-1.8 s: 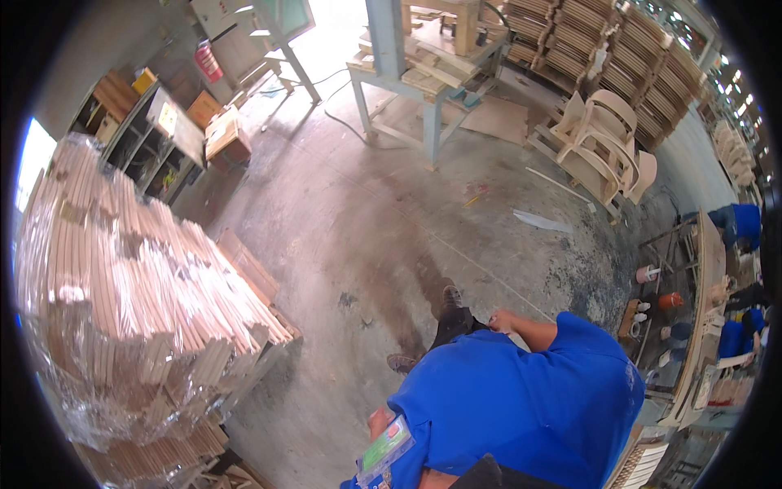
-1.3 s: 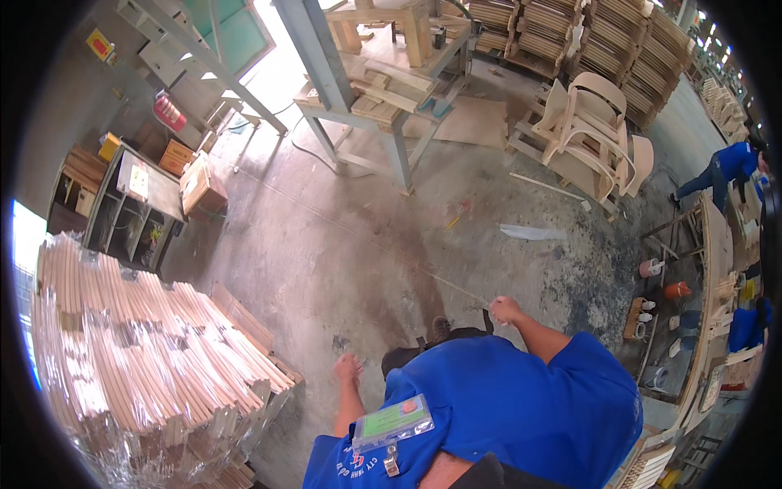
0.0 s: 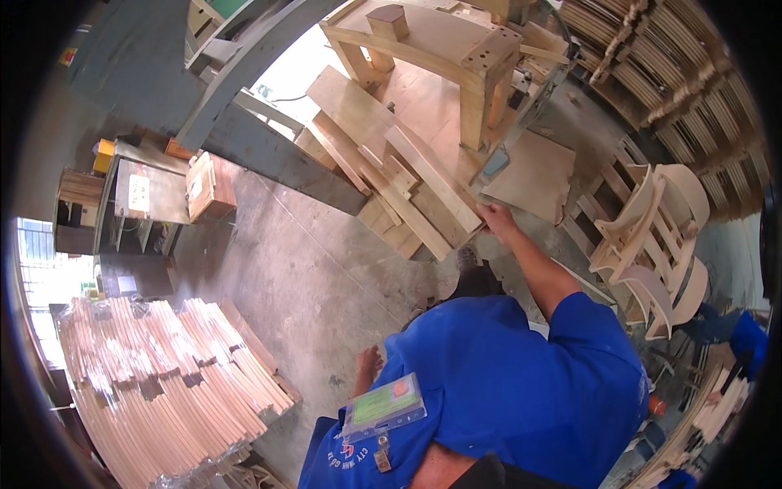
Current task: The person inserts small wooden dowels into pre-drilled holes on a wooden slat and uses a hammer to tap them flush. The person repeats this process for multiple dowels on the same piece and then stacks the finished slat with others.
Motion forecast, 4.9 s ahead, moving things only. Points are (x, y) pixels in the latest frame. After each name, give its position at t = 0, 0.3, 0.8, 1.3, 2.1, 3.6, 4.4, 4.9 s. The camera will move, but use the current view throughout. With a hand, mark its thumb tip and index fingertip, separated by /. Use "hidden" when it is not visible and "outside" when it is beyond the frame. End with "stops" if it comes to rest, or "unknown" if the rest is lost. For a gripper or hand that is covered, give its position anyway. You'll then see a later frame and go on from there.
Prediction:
long wide wooden plank: (389, 137) (399, 123) (430, 146) (464, 229) (520, 424) outside outside outside
left hand: (383, 335)/(382, 338) (410, 306)/(405, 309) (387, 174)/(398, 176) (432, 212)/(440, 203) (516, 410)/(524, 409) outside outside/(610, 486) outside/(619, 484)
right hand: (479, 201)/(479, 208) (489, 185)/(494, 174) (530, 227)/(529, 212) (544, 354)/(559, 343) (473, 479)/(467, 467) outside outside/(596, 488) outside

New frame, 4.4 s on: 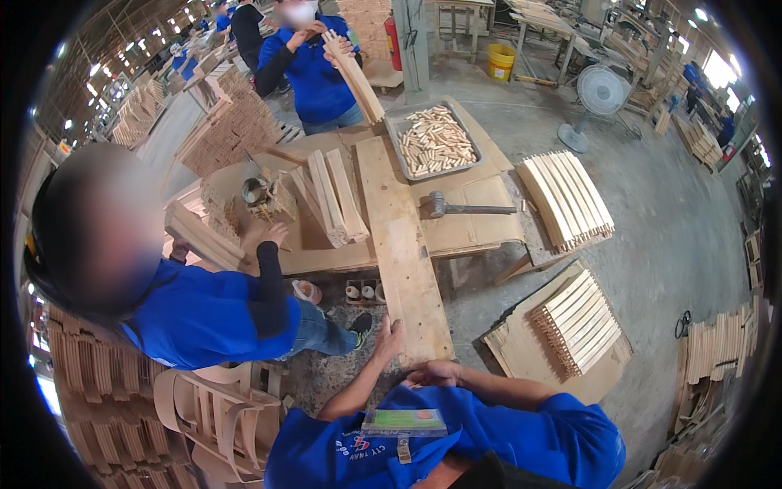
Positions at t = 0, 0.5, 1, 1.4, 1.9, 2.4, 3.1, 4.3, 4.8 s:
long wide wooden plank: (403, 244) (392, 220) (394, 184) (395, 178) (392, 136) stops
dark-handled hammer: (458, 208) (458, 208) (458, 208) (458, 208) (456, 202) (457, 203) (445, 179) (458, 114) (458, 114)
bundle of drilled wooden slats: (335, 196) (335, 196) (335, 196) (335, 196) (335, 196) (333, 186) (357, 171) (392, 136) (383, 152)
single drilled wooden slat: hidden hidden hidden hidden hidden hidden hidden (466, 123) (447, 102)
left hand: (404, 315)/(391, 304) (386, 286)/(380, 276) (373, 265)/(365, 278) (374, 281)/(372, 295) (345, 242)/(333, 250) (352, 188)/(319, 178) (378, 180)/(336, 165) (404, 156)/(377, 142) (398, 159)/(373, 150)
right hand: (408, 366)/(400, 376) (435, 245)/(432, 252) (454, 176)/(458, 165) (455, 178)/(457, 173) (475, 212)/(469, 196) (477, 221)/(472, 205) (440, 187)/(435, 187) (463, 132)/(455, 120) (450, 110)/(441, 108)

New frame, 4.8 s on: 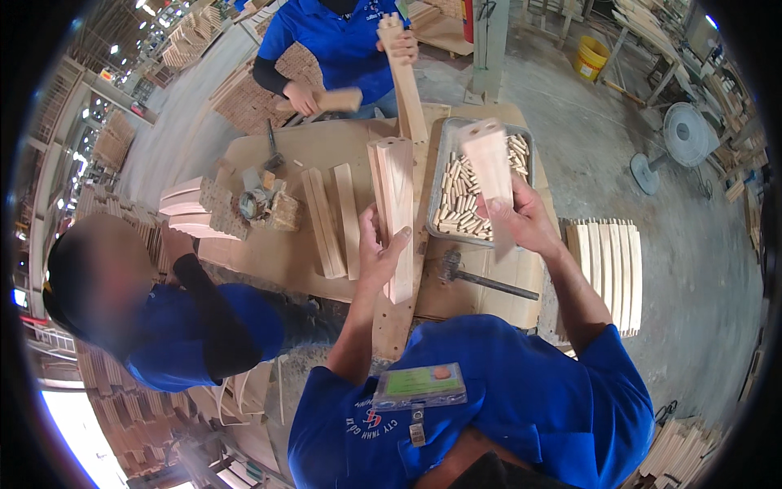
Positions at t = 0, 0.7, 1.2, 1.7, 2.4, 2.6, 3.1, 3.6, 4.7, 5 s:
bundle of drilled wooden slats: (393, 208) (401, 193) (350, 235) (363, 230) (435, 247) (437, 248) (447, 254) (436, 239) (413, 241) (392, 233)
single drilled wooden slat: (491, 181) (422, 192) hidden hidden hidden hidden hidden hidden hidden hidden
small wooden dowel: hidden hidden hidden hidden (456, 192) (443, 210) (446, 215) (436, 203) (394, 196) (383, 195)
left hand: (407, 230)/(381, 203) (397, 225)/(374, 200) (394, 248)/(362, 222) (402, 246)/(359, 209) (446, 272)/(421, 215) (447, 272)/(425, 213) (454, 275)/(432, 215) (447, 262)/(419, 207) (433, 266)/(402, 213) (413, 259)/(384, 209)
right hand: (489, 201)/(480, 185) (423, 211)/(416, 184) (380, 250)/(367, 217) (465, 223)/(467, 207) (465, 194)/(462, 187) (459, 216)/(450, 205) (462, 225)/(468, 209) (479, 167)/(480, 172) (472, 229)/(469, 218) (461, 188)/(462, 181)

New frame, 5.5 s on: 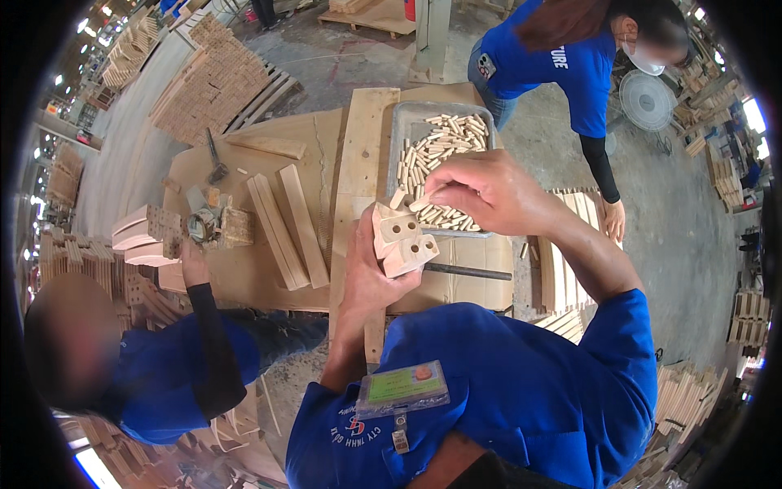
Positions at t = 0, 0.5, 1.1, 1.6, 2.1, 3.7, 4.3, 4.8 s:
small wooden dowel: (397, 198) (391, 200) (383, 203) (403, 197) (414, 192) (395, 187) (405, 191) (380, 188)
small wooden dowel: (419, 204) (407, 201) (400, 201) (419, 193) hidden (409, 186) (419, 188) (396, 185)
small wooden dowel: hidden hidden hidden (441, 184) (409, 216) (402, 210) (412, 213) (387, 212)
small wooden dowel: hidden hidden hidden hidden hidden hidden (423, 210) (403, 208)
left hand: (416, 263)/(378, 205) (420, 264)/(385, 206) (411, 269)/(374, 209) (417, 262)/(379, 204) (419, 257)/(381, 200) (415, 252)/(375, 200) (420, 256)/(383, 202) (410, 253)/(361, 203)
right hand: (440, 199)/(440, 191) (428, 208)/(435, 191) (446, 199)/(447, 191) (453, 184)/(449, 179) (428, 216)/(422, 204) (450, 192)/(451, 186) (445, 212)/(431, 201) (439, 170)/(438, 173)

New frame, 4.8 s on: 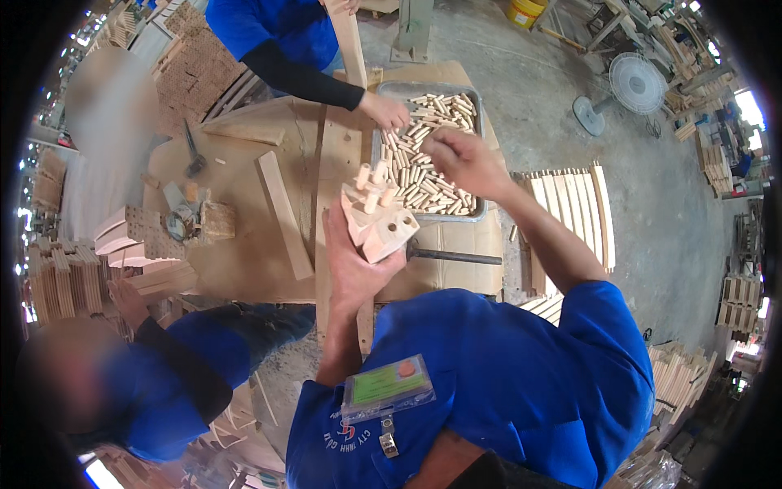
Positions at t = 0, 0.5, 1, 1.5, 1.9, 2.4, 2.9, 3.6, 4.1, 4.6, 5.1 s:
bundle of drilled wooden slats: (378, 222) (359, 225) (370, 215) (377, 219) (353, 234) (345, 230) (352, 217) (360, 217) (365, 216) (299, 215) (368, 192)
small wooden dowel: (363, 176) (363, 174) (364, 172) (365, 171) hidden hidden hidden (341, 175) hidden hidden hidden
small wooden dowel: (380, 172) (380, 170) (380, 169) (380, 166) hidden hidden hidden (356, 166) hidden hidden hidden
small wooden dowel: (371, 202) (373, 199) (374, 196) (375, 193) hidden hidden hidden (351, 193) hidden hidden hidden
small wooden dowel: (389, 197) (389, 194) (390, 191) (390, 187) hidden hidden hidden (367, 187) hidden hidden hidden
small wooden dowel: hidden hidden hidden (405, 217) hidden hidden hidden (379, 211) (369, 189) hidden hidden
small wooden dowel: hidden hidden hidden hidden hidden hidden hidden (390, 199) (380, 215) hidden hidden
left hand: (398, 244)/(343, 193) (384, 252)/(331, 204) (393, 241)/(353, 198) (396, 239)/(344, 186) (379, 242)/(341, 197) (371, 249)/(329, 202) (379, 242)/(324, 196) (385, 239)/(327, 193) (391, 237)/(338, 186) (237, 190)/(244, 175) (314, 206)/(343, 186)
right hand: (426, 154)/(425, 157) (407, 206)/(407, 195) (428, 170)/(425, 162) (419, 216)/(410, 204) (370, 241)/(377, 217) (375, 226)/(377, 214) (426, 207)/(424, 197) (394, 204)/(392, 190) (394, 220)/(399, 200) (435, 205)/(430, 152) (347, 239)/(341, 201)

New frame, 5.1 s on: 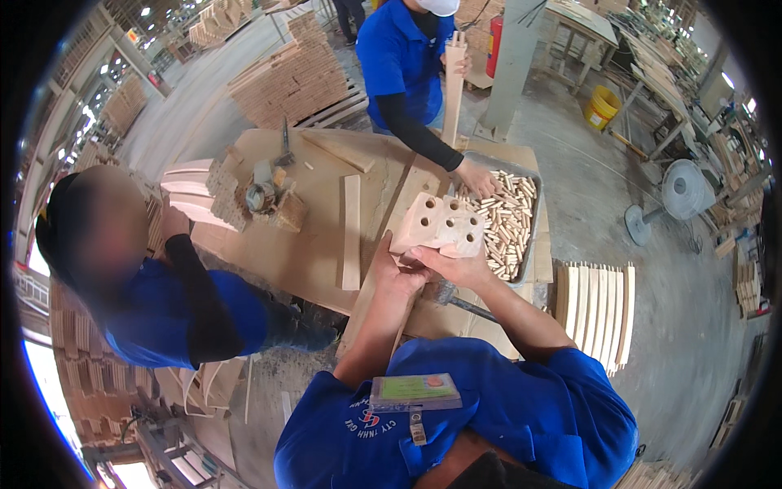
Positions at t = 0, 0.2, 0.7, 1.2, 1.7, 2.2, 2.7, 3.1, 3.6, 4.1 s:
bundle of drilled wooden slats: (437, 230) (416, 231) (368, 227) (337, 235) (368, 239) (383, 230) (394, 236) (402, 241) (381, 236) (395, 234)
small wooden dowel: hidden hidden hidden hidden hidden (450, 182) (375, 206) (381, 208) (373, 206) (390, 205)
left hand: (387, 229)/(415, 222) (376, 245)/(404, 246) (410, 237)/(351, 207) (368, 248)/(340, 211) (397, 269)/(376, 216) (417, 262)/(382, 203) (421, 268)/(388, 209) (428, 269)/(395, 211) (417, 270)/(381, 210) (423, 268)/(387, 209)
right hand: (415, 255)/(420, 225) (396, 253)/(399, 227) (368, 261)/(367, 213) (387, 280)/(373, 237) (489, 241)/(491, 222) (455, 191)/(453, 178) (384, 197)/(394, 187) (391, 205)/(399, 192) (482, 181)/(485, 180) (482, 192)/(485, 186)

